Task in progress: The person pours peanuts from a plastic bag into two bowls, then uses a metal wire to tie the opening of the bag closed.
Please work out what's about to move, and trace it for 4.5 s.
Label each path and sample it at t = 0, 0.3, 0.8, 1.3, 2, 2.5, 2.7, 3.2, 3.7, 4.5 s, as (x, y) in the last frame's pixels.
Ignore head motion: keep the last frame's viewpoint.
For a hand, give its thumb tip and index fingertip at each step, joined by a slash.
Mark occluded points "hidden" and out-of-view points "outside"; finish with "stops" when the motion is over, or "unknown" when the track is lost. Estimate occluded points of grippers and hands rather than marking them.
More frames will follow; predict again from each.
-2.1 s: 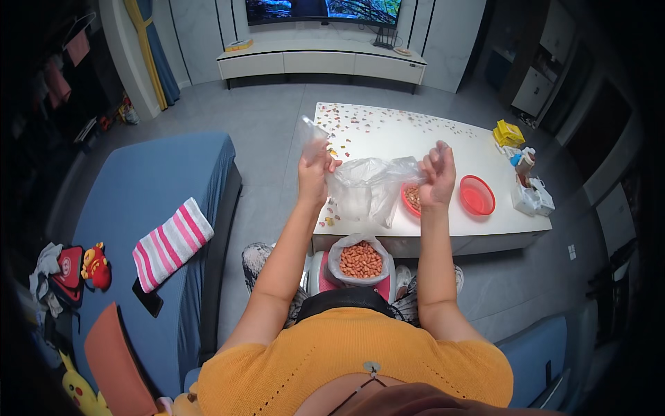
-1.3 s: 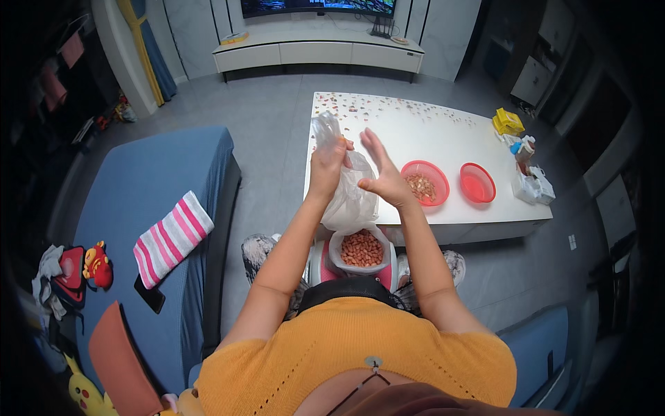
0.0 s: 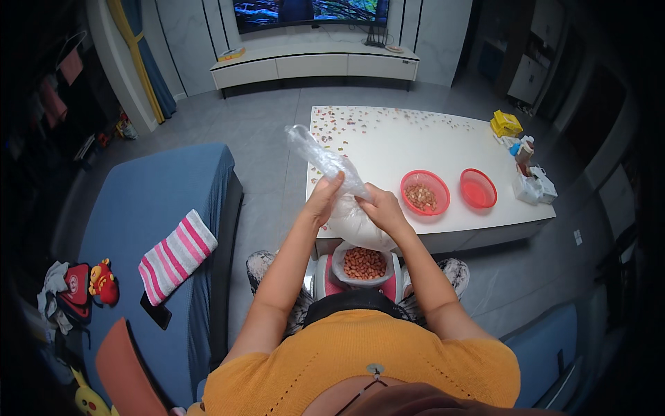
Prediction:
clear plastic bag: (345, 192) (337, 178) (375, 165) (384, 148) (354, 163) (328, 203) (329, 205) (333, 195) (353, 203) (363, 198)
left hand: (339, 170)/(346, 165) (346, 171)/(355, 172) (373, 193)/(365, 179) (363, 198)/(365, 192) (357, 185)/(355, 178) (310, 178)/(312, 183) (309, 182)/(309, 184) (314, 170)/(314, 176) (350, 190)/(354, 185) (358, 187)/(365, 200)
right hand: (358, 200)/(359, 193) (350, 206)/(354, 200) (373, 179)/(371, 174) (370, 175)/(368, 175) (356, 191)/(357, 185) (360, 229)/(357, 224) (363, 228)/(360, 222) (393, 202)/(384, 198) (407, 180)/(401, 186) (382, 181)/(378, 175)

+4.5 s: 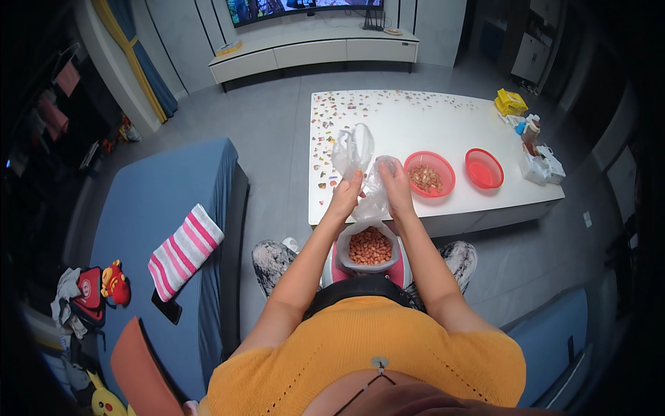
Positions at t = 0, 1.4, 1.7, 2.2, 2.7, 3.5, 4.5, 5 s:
clear plastic bag: (364, 182) (351, 181) (347, 171) (330, 156) (359, 171) (362, 204) (351, 194) (370, 202)
left hand: (359, 171)/(366, 184) (344, 177)/(351, 176) (352, 177)/(357, 170) (342, 167)/(342, 156) (372, 204)/(370, 185) (364, 218)/(373, 209) (349, 190)/(347, 181) (367, 207)/(379, 191)
right hand: (382, 164)/(378, 158) (391, 170)/(398, 160) (389, 166)/(389, 158) (365, 188)/(368, 189) (373, 178)/(373, 176) (374, 180)/(363, 169) (358, 233)/(363, 228) (388, 180)/(384, 189)

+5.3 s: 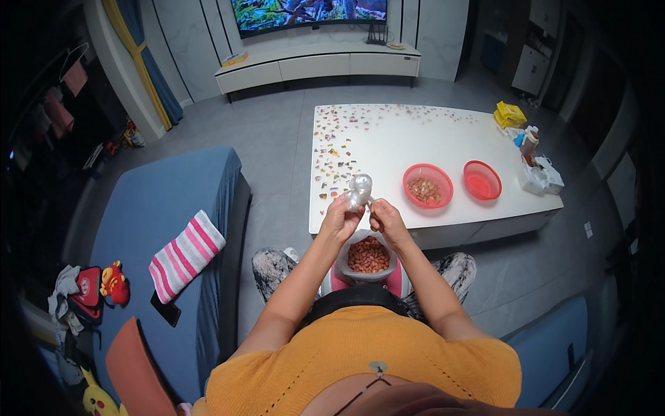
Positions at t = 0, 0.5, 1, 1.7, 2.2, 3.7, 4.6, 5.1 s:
clear plastic bag: (359, 192) (372, 199) (377, 220) (388, 198) (423, 197) (431, 199) (447, 183) (419, 182)
red basket with peanut scraps: (428, 186) (428, 186) (428, 186) (428, 186) (428, 186) (435, 192) (453, 180) (425, 180)
empty red plastic bowl: (482, 180) (482, 180) (482, 180) (482, 180) (482, 180) (482, 180) (454, 186) hidden
left hand: (355, 198)/(355, 188) (361, 202)/(362, 198) (370, 219)/(372, 210) (381, 203)/(376, 198) (397, 221)/(398, 204) (345, 230)/(343, 227) (351, 235)/(350, 234) (336, 241)/(334, 237)
right hand: (375, 204)/(372, 213) (375, 214)/(378, 214) (387, 205)/(382, 209) (387, 210)/(383, 200) (420, 203)/(421, 199) (438, 213)/(433, 207) (455, 197)/(452, 192) (412, 216)/(415, 205)

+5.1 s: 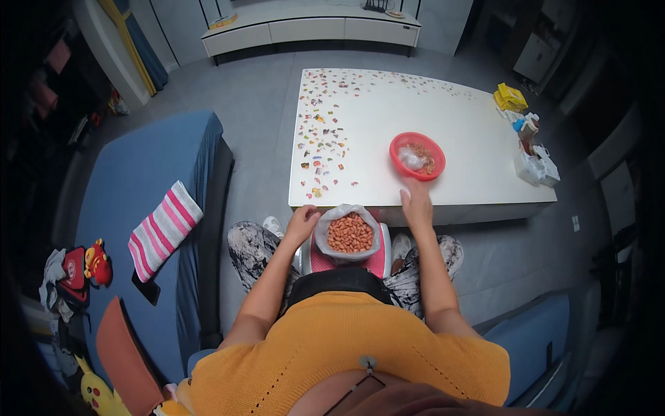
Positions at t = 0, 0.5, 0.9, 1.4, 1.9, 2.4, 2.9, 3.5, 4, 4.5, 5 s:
left hand: (318, 213)/(316, 209) (331, 218)/(330, 217) (329, 219)/(332, 215) (319, 209)/(320, 210) (329, 223)/(328, 222) (317, 207)/(321, 207) (317, 209)/(326, 209) (321, 213)/(321, 209) (324, 226)/(320, 214) (326, 238)/(322, 230) (321, 204)/(315, 199)
right hand: (400, 193)/(405, 181) (366, 219)/(367, 210) (368, 214)/(368, 214) (378, 212)/(373, 213) (372, 220)/(374, 218) (380, 207)/(377, 204) (377, 210)/(367, 213) (380, 209)/(381, 204) (390, 222)/(396, 211) (387, 229)/(390, 221) (402, 198)/(401, 189)

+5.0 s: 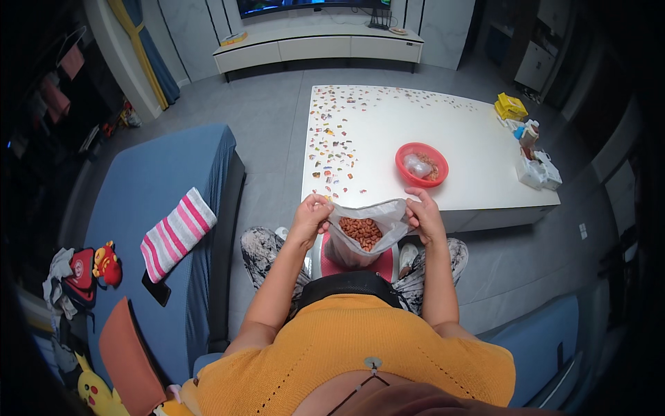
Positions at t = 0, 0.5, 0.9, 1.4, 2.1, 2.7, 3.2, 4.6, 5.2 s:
left hand: (332, 207)/(327, 204) (324, 180)/(324, 177) (346, 161)/(346, 155) (334, 199)/(348, 174) (338, 191)/(345, 196) (340, 188)/(343, 181) (327, 177)/(330, 172) (342, 202)/(347, 175) (344, 179)/(354, 184)
right hand: (408, 201)/(406, 193) (412, 181)/(409, 175) (416, 167)/(409, 158) (411, 181)/(403, 170) (393, 188)/(388, 187) (400, 183)/(394, 180) (399, 183)/(391, 178) (409, 187)/(402, 186) (402, 197)/(397, 197)

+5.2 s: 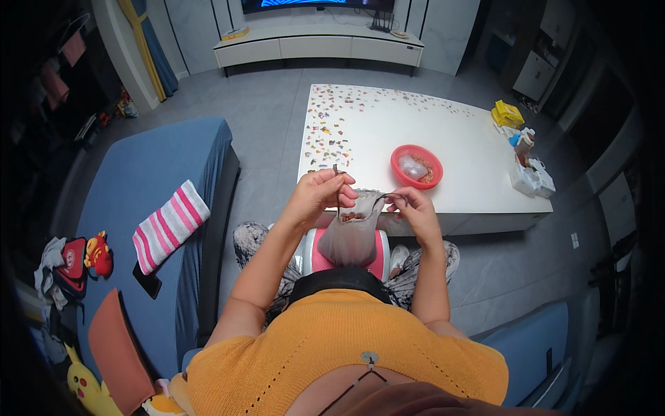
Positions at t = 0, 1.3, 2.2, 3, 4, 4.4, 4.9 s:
left hand: (341, 176)/(350, 182) (339, 162)/(349, 171) (336, 160)/(335, 165) (345, 160)/(347, 169) (355, 169)/(353, 168) (339, 153)/(338, 154) (348, 162)/(346, 161)
right hand: (396, 197)/(391, 197) (394, 184)/(387, 178) (387, 176)/(386, 162) (389, 186)/(394, 171) (394, 186)/(397, 176) (392, 178)/(397, 172) (389, 181)/(394, 178)

